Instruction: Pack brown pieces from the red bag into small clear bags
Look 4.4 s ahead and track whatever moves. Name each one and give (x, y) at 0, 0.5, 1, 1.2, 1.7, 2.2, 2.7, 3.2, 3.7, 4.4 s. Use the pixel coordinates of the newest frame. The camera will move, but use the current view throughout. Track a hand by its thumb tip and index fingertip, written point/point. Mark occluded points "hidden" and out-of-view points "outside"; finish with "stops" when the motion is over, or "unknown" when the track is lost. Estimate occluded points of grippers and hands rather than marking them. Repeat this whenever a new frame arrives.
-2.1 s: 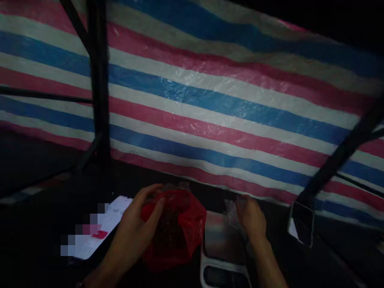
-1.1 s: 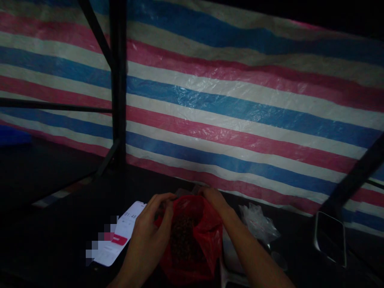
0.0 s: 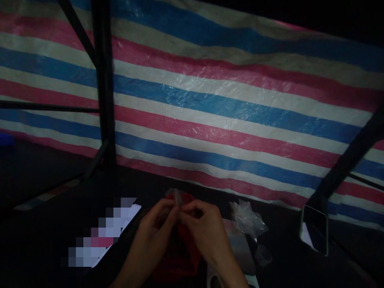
red plastic bag of brown pieces: (180, 244) (180, 244) (171, 243) (175, 242) (175, 243) (175, 243) (175, 243) (175, 243) (176, 238) (174, 237)
small clear zip bag: (178, 199) (180, 207) (167, 203) (171, 201) (185, 210) (181, 211) (180, 213) (185, 217) (241, 210) hidden
left hand: (180, 206)/(178, 208) (175, 204)/(175, 219) (173, 204)/(170, 196) (177, 207)/(171, 191) (184, 216)/(185, 196) (181, 221)/(182, 198) (179, 219)/(183, 201) (178, 221)/(183, 203) (164, 207)/(166, 195) (158, 214)/(153, 202)
right hand: (176, 214)/(175, 213) (190, 203)/(186, 200) (178, 229)/(176, 221) (198, 235)/(184, 220) (185, 214)/(179, 200) (187, 212)/(181, 200) (188, 210)/(180, 206) (193, 210)/(181, 213) (254, 216)/(243, 210) (215, 212)/(211, 200)

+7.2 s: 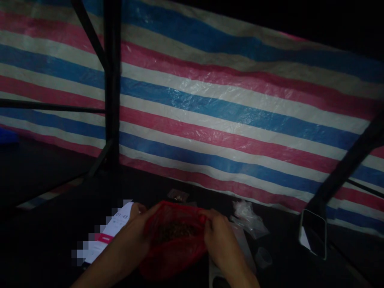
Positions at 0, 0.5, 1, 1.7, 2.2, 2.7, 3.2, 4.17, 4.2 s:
red plastic bag of brown pieces: (176, 238) (178, 242) (179, 239) (184, 240) (174, 239) stops
small clear plastic cup: (263, 258) (263, 258) (222, 203) (213, 209) stops
bunch of empty clear bags: (250, 219) (250, 219) (249, 219) (248, 219) (246, 228) (245, 231) (246, 216) (251, 221) (251, 221)
right hand: (208, 220)/(191, 214) (255, 234)/(249, 219) (226, 207)/(224, 203) (251, 211)/(252, 212) (245, 221)/(247, 228) (248, 224)/(239, 216) (236, 202)/(234, 198) (178, 194)/(175, 189) (181, 196)/(177, 191)

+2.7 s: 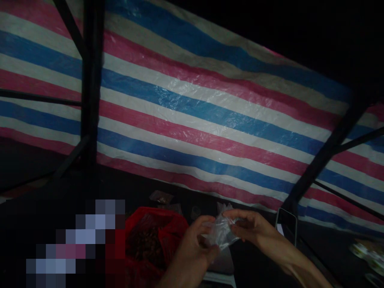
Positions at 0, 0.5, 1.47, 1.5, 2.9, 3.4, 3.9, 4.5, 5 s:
red plastic bag of brown pieces: (151, 242) (151, 242) (151, 242) (151, 242) (151, 242) (150, 254) stops
small clear zip bag: (161, 197) (161, 197) (153, 196) (154, 198) (154, 211) (154, 208) (163, 218) (159, 222) (156, 219)
bunch of empty clear bags: (221, 232) (227, 218) (232, 222) stops
left hand: (223, 248)/(217, 224) (213, 232)/(207, 220) (144, 191)/(143, 200) (147, 192)/(146, 202) (149, 197)/(159, 219) (162, 210)/(162, 197) (164, 227)/(170, 206) (154, 239)/(165, 213) (154, 229)/(164, 212)
right hand: (226, 225)/(219, 217) (219, 204)/(218, 200) (160, 197)/(156, 192) (162, 199)/(158, 194) (163, 222)/(158, 227) (176, 236)/(169, 229) (167, 224)/(165, 206) (166, 221)/(160, 209) (161, 227)/(164, 201)

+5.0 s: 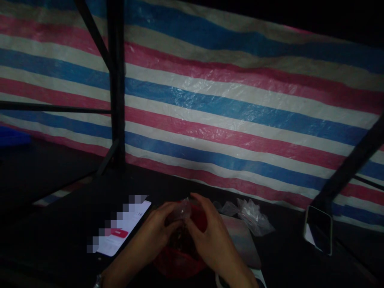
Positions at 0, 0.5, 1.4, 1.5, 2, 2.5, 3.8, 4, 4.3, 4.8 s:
small clear zip bag: (182, 211) (192, 218) (201, 223) (186, 205) (175, 194) (178, 196) hidden hidden hidden hidden
small clear zip bag: hidden hidden (198, 203) (199, 202) (200, 196) (200, 191) (178, 202) (182, 203) (186, 204) (186, 205)
left hand: (181, 220)/(189, 206) (185, 228)/(192, 203) (191, 212)/(191, 217) (178, 198)/(177, 200) (172, 191)/(169, 190) (174, 182)/(175, 186) (187, 196)/(184, 192) (190, 206)/(188, 191) (194, 213)/(193, 193) (195, 211)/(190, 194)
right hand: (189, 219)/(188, 195) (192, 218)/(194, 202) (209, 205)/(210, 194) (208, 192)/(206, 185) unknown

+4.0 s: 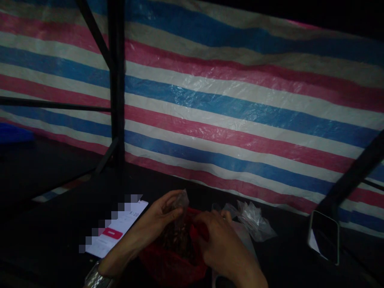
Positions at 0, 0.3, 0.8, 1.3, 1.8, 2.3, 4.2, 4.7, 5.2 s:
red plastic bag of brown pieces: (176, 248) (181, 246) (177, 252) (180, 247) (181, 246) (180, 245) (177, 235) (175, 239) (185, 240)
small clear zip bag: (178, 203) (182, 205) (183, 206) (179, 208) (182, 210) (184, 219) hidden hidden hidden
left hand: (187, 207)/(186, 191) (190, 215)/(191, 194) (192, 213)/(188, 194) (187, 215)/(184, 192) (190, 206)/(185, 192) (187, 224)/(186, 202) unknown
right hand: (202, 235)/(190, 227) (218, 236)/(200, 229) (183, 228)/(185, 216) (206, 225)/(193, 220) (209, 214)/(199, 207) (194, 207)/(189, 207) (182, 235)/(175, 229) (198, 240)/(199, 232) (226, 200)/(220, 197)

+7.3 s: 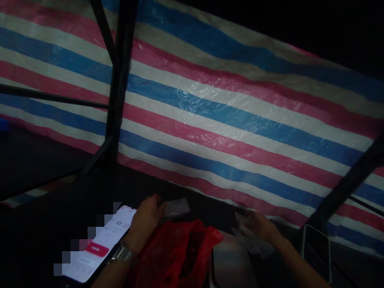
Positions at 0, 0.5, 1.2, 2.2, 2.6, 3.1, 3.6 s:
small clear zip bag: (243, 222) (203, 198) (185, 196) (175, 210) (180, 214) (180, 214) hidden
small clear zip bag: hidden hidden hidden (244, 221) (207, 193) (184, 193) (178, 211)
left hand: (165, 202)/(162, 203) (204, 197)/(203, 207) (176, 190)/(179, 196) (168, 191)/(165, 187) (197, 196)/(197, 192) (180, 189)/(178, 189) (163, 210)/(171, 197)
right hand: (247, 222)/(243, 217) (200, 189)/(200, 184) (192, 200)/(190, 189) (250, 224)/(244, 223) (210, 188)/(208, 181) (190, 190)/(189, 186) (183, 208)/(181, 202)

